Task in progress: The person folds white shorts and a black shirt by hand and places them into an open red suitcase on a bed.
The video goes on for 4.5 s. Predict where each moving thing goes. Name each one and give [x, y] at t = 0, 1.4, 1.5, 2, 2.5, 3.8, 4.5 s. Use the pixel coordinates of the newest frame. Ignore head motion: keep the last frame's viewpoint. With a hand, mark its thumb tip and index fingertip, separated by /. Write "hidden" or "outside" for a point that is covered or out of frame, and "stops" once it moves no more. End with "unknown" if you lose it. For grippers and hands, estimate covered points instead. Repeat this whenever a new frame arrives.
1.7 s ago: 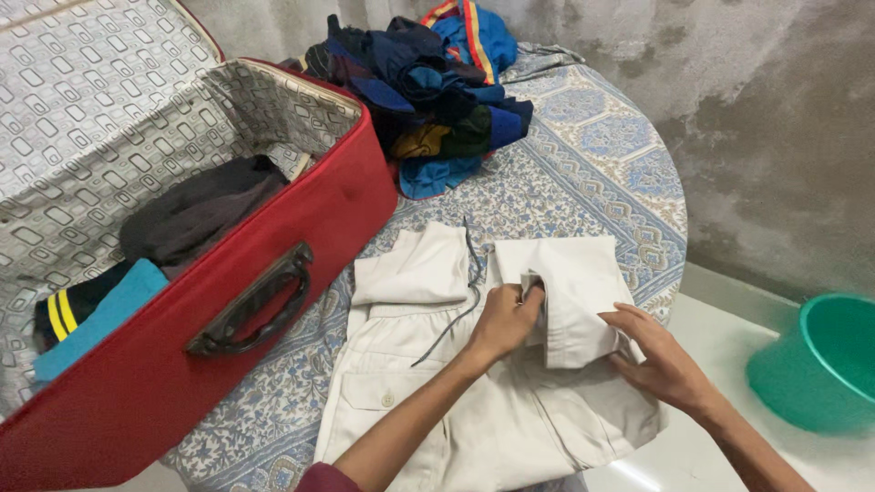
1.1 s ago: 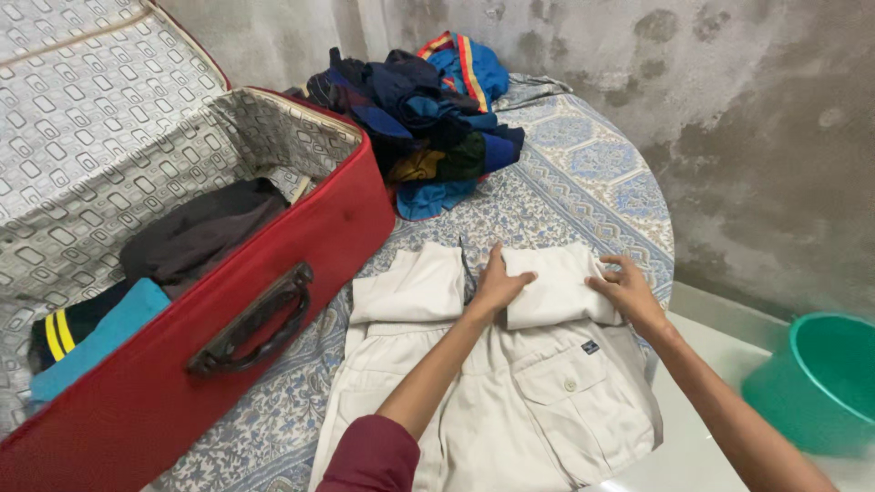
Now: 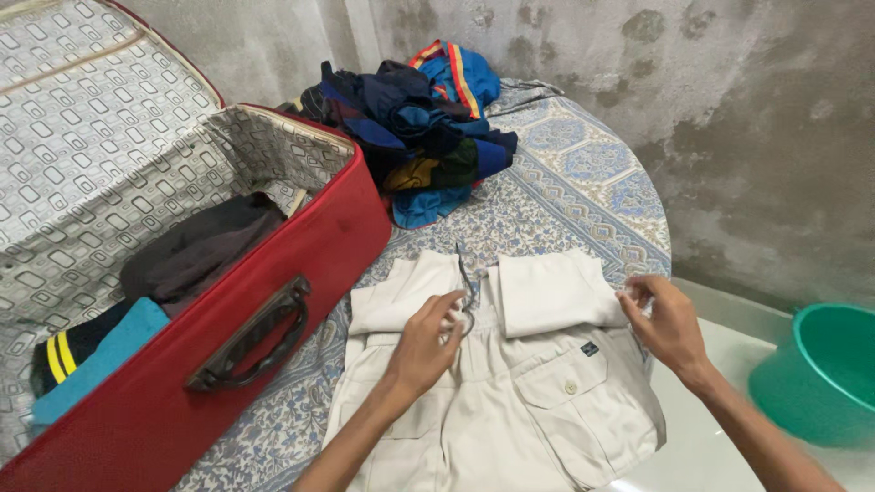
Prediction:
off-white cargo pants: [485, 380] [500, 401] [497, 399] [497, 396] [515, 282] [477, 316] [468, 286]
left hand: [458, 327]/[462, 295] [365, 423]/[382, 378] [368, 410]/[375, 370] [386, 378]/[363, 320] [425, 201]/[426, 113] [432, 342]/[433, 333] [352, 286]/[340, 272]
right hand: [620, 299]/[630, 287] [651, 371]/[636, 349] [628, 365]/[606, 333] [600, 350]/[595, 298] [649, 269]/[647, 260] [491, 259]/[511, 210] [594, 179]/[590, 171]

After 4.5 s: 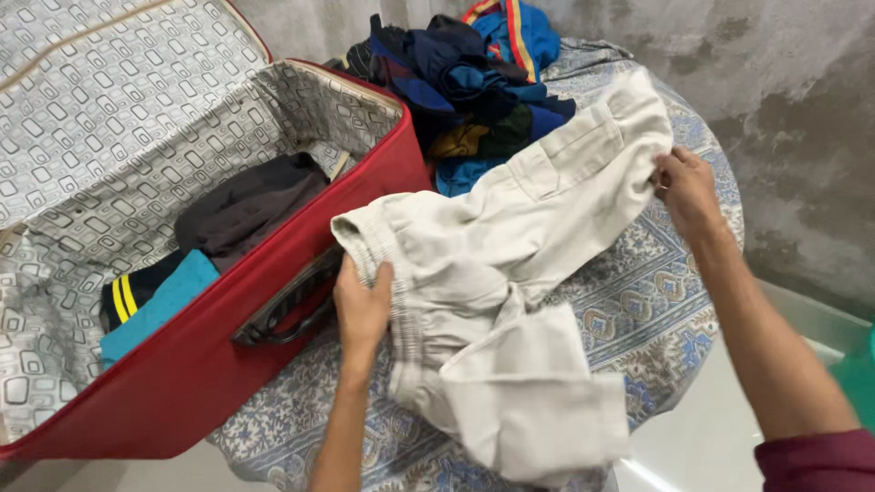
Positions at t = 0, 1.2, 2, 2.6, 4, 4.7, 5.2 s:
off-white cargo pants: [506, 273] [535, 288] [531, 307] [534, 296] [531, 315] [527, 328] [503, 342]
left hand: [388, 266]/[377, 250] [457, 424]/[451, 377] [403, 461]/[393, 413] [479, 461]/[478, 452] unknown
right hand: [655, 166]/[651, 156] [708, 204]/[687, 202] [680, 218]/[729, 197] [821, 138]/[817, 135] [792, 148]/[803, 135] [649, 183]/[678, 159] [656, 159]/[667, 155]

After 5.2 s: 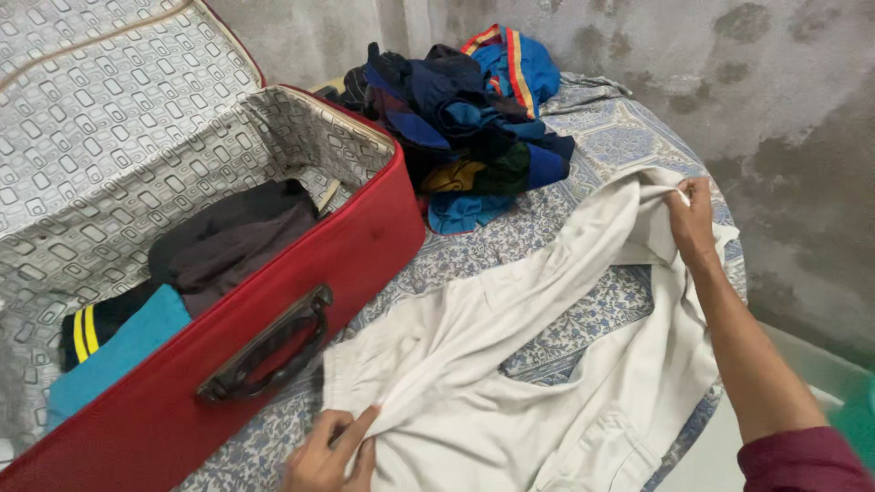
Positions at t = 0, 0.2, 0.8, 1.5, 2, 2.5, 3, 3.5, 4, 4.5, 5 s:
off-white cargo pants: [499, 383] [514, 387] [519, 392] [536, 392] [539, 387] [540, 337] [534, 353] [529, 344] [536, 359] [524, 371] [522, 379]
left hand: [373, 439]/[379, 404] [373, 460]/[367, 429] [434, 392]/[432, 367] [630, 265]/[611, 225] [616, 241]/[620, 204] [573, 221]/[562, 166] [573, 318]/[563, 275] [502, 282]/[482, 259] [535, 342]/[522, 297] [555, 462]/[560, 430] outside/[535, 472]
right hand: [664, 194]/[676, 190] [655, 214]/[669, 199] [649, 253]/[654, 223] [649, 223]/[644, 196] [707, 233]/[709, 210] [715, 170]/[743, 117] [640, 237]/[667, 232] [647, 227]/[661, 238] [655, 222]/[684, 221] [699, 209]/[727, 202] [778, 191]/[792, 196]

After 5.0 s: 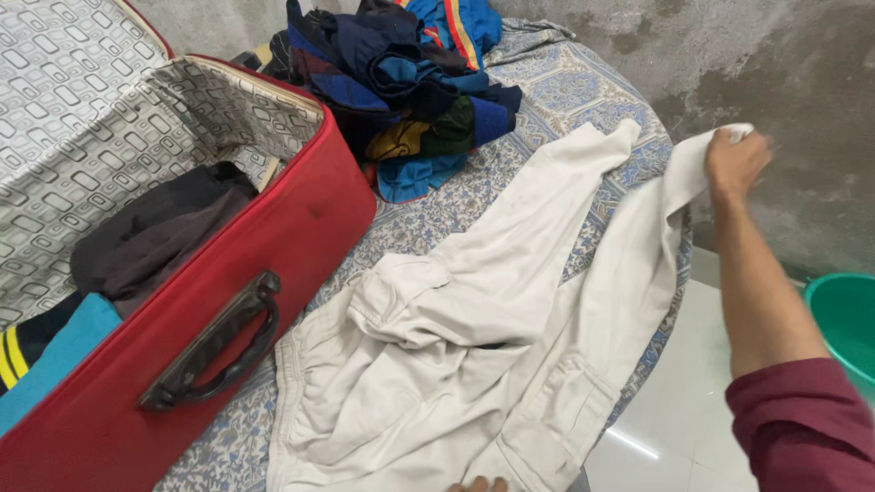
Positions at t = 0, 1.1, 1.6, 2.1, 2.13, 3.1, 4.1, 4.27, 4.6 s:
off-white cargo pants: [492, 348] [475, 290] [475, 295] [501, 303] [502, 306] [481, 313] [496, 303] [507, 304] [497, 308]
left hand: [500, 465]/[511, 438] [338, 445]/[301, 407] [406, 454]/[392, 420] [274, 479]/[304, 420] [263, 487]/[292, 422] [237, 360]/[245, 314] [331, 352]/[331, 303] [307, 385]/[318, 344] [316, 394]/[306, 347]
right hand: [724, 133]/[737, 137] [629, 147]/[671, 142] [639, 137]/[661, 126] [730, 136]/[741, 116] [731, 136]/[738, 118] [595, 180]/[590, 178] [638, 186]/[652, 168] [642, 174]/[659, 158] [620, 201]/[640, 158]

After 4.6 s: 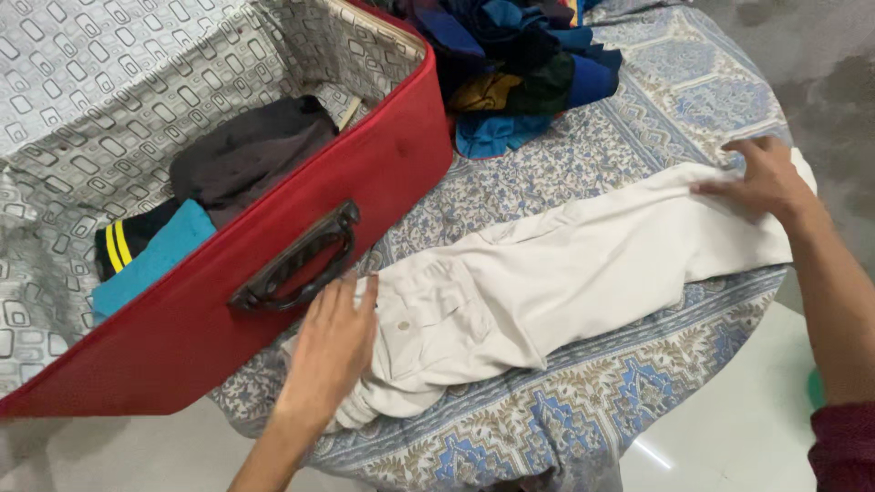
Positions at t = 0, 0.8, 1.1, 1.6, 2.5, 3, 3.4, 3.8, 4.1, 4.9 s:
off-white cargo pants: [554, 280] [545, 275] [544, 272] [558, 270] [572, 266] [496, 286] [498, 292] [494, 290] [488, 288] [494, 283]
left hand: [378, 328]/[374, 283] [385, 373]/[410, 319] [378, 374]/[408, 319] [388, 375]/[419, 326] [415, 385]/[426, 326] [436, 293]/[412, 265] [461, 309]/[427, 244] [451, 308]/[414, 267] [439, 270]/[426, 241] [407, 268]/[395, 234]
right hand: [699, 192]/[731, 149] [804, 200]/[802, 227] [818, 213]/[790, 243] outside [843, 92]/outside [551, 260]/[541, 234] [504, 255]/[489, 242] [468, 234]/[466, 225] [535, 222]/[536, 211] [662, 314]/[652, 275]

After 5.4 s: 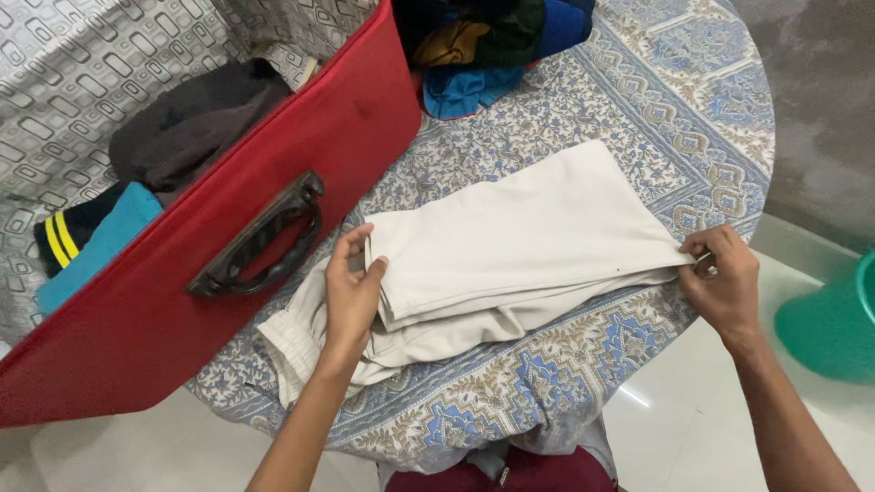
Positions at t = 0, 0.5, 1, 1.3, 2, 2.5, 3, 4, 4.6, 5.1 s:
off-white cargo pants: [485, 260] [491, 261] [493, 253] [517, 254] [513, 262] [505, 265] [508, 263] [514, 261] [507, 256] [510, 253]
left hand: [386, 260]/[370, 225] [421, 294]/[387, 233] [435, 326]/[395, 256] [400, 371]/[378, 291] [345, 383]/[383, 319] [381, 403]/[375, 320] [411, 232]/[404, 214] [444, 221]/[435, 207] [447, 210]/[437, 198] [429, 210]/[425, 197]
right hand: [684, 261]/[688, 245] [698, 255]/[698, 241] [684, 267]/[695, 237] [736, 229]/[741, 223] [737, 248]/[734, 236] [737, 247]/[747, 212] [625, 128]/[627, 128] [566, 230]/[574, 170] [534, 320]/[527, 284] [515, 321]/[506, 304]

